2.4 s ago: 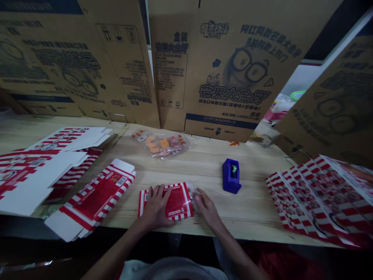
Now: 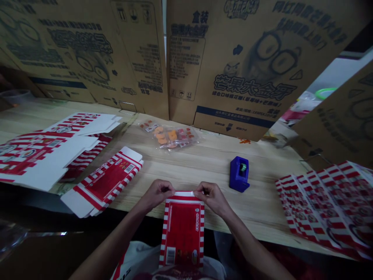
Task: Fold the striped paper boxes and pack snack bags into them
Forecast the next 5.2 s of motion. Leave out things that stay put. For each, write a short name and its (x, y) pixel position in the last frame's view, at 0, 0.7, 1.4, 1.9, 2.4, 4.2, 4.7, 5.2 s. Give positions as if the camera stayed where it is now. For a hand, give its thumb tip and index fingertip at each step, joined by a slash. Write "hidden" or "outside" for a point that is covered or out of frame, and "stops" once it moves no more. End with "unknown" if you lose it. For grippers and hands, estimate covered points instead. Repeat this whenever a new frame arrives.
red and white striped paper box: (183, 232) (185, 227) (187, 225) (187, 229) (189, 234) hidden hidden (363, 182)
red and white striped paper box: (106, 180) (106, 180) (106, 180) (106, 180) (106, 180) hidden hidden (150, 174)
left hand: (176, 192)/(173, 197) (177, 195)/(179, 196) (180, 192)/(178, 196) (184, 194)/(182, 197) (191, 196)/(189, 199) unknown
right hand: (195, 192)/(198, 196) (213, 194)/(213, 188) (248, 184)/(244, 185) (238, 190)/(237, 194) (192, 202)/(196, 200) unknown

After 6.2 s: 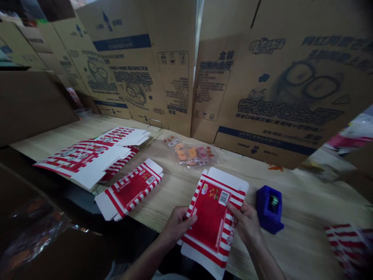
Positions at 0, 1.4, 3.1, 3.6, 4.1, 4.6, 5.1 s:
red and white striped paper box: (213, 219) (207, 246) (204, 240) (192, 231) (176, 234) (172, 241) (177, 217)
left hand: (199, 215)/(199, 222) (198, 207)/(198, 206) (192, 200)/(194, 196) (189, 193)/(189, 190) (196, 197)/(195, 199) (198, 207)/(196, 208) (181, 185)/(182, 187)
right hand: (227, 202)/(228, 196) (225, 215)/(220, 215) (276, 213)/(276, 218) (277, 228)/(274, 230) (251, 225)/(249, 229) (197, 218)/(204, 222) (197, 191)/(199, 197)

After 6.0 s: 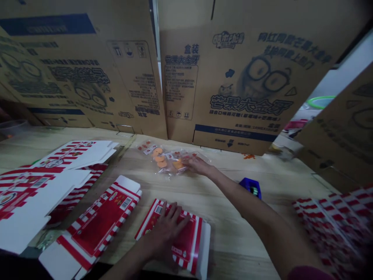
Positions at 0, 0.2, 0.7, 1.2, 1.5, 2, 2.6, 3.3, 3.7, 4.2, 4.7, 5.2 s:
red and white striped paper box: (174, 235) (168, 229) (163, 230) (166, 233) (166, 234) (172, 235) (191, 270) outside stops
clear bag of snacks: (187, 165) (188, 166) (230, 245) (218, 231) (212, 231) hidden hidden hidden hidden hidden hidden hidden
left hand: (176, 265)/(189, 217) (175, 255)/(180, 210) (174, 249)/(176, 209) (178, 258)/(180, 213) (177, 269)/(180, 215) (186, 252)/(182, 210) (182, 242)/(176, 212) (186, 241)/(178, 242) (184, 240)/(181, 225) (185, 238)/(185, 239) (185, 236)/(185, 240) (184, 242)/(185, 231)

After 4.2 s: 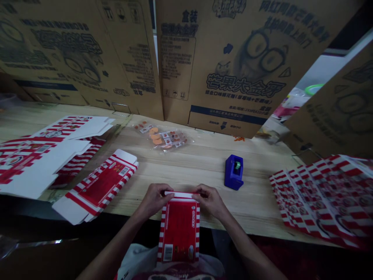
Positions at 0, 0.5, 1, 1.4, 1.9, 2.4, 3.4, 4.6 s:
red and white striped paper box: (180, 227) (180, 226) (180, 226) (180, 225) (181, 228) (180, 227) (184, 225) (184, 234)
left hand: (174, 194)/(174, 195) (174, 191)/(173, 195) (173, 196)/(174, 190) (174, 191)/(174, 194) (173, 198)/(176, 195) (173, 194)/(176, 193) (180, 195)/(180, 197) (183, 194)/(183, 199)
right hand: (193, 194)/(193, 194) (195, 190)/(194, 194) (195, 194)/(194, 192) (193, 191)/(196, 193) (195, 199)/(195, 199) (194, 198)/(195, 194) (239, 174)/(237, 177) (188, 199)/(191, 199)

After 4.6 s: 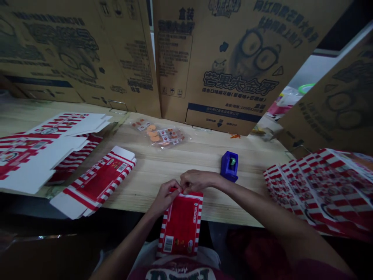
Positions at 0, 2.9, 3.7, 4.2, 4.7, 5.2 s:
red and white striped paper box: (181, 224) hidden (330, 155) hidden hidden hidden
red and white striped paper box: (97, 180) (109, 170) (179, 180) (174, 204) stops
left hand: (181, 189)/(180, 194) (122, 183)/(104, 152) (167, 183)/(167, 184) (165, 180)/(164, 168) (165, 180)/(167, 176) (168, 175)/(169, 175)

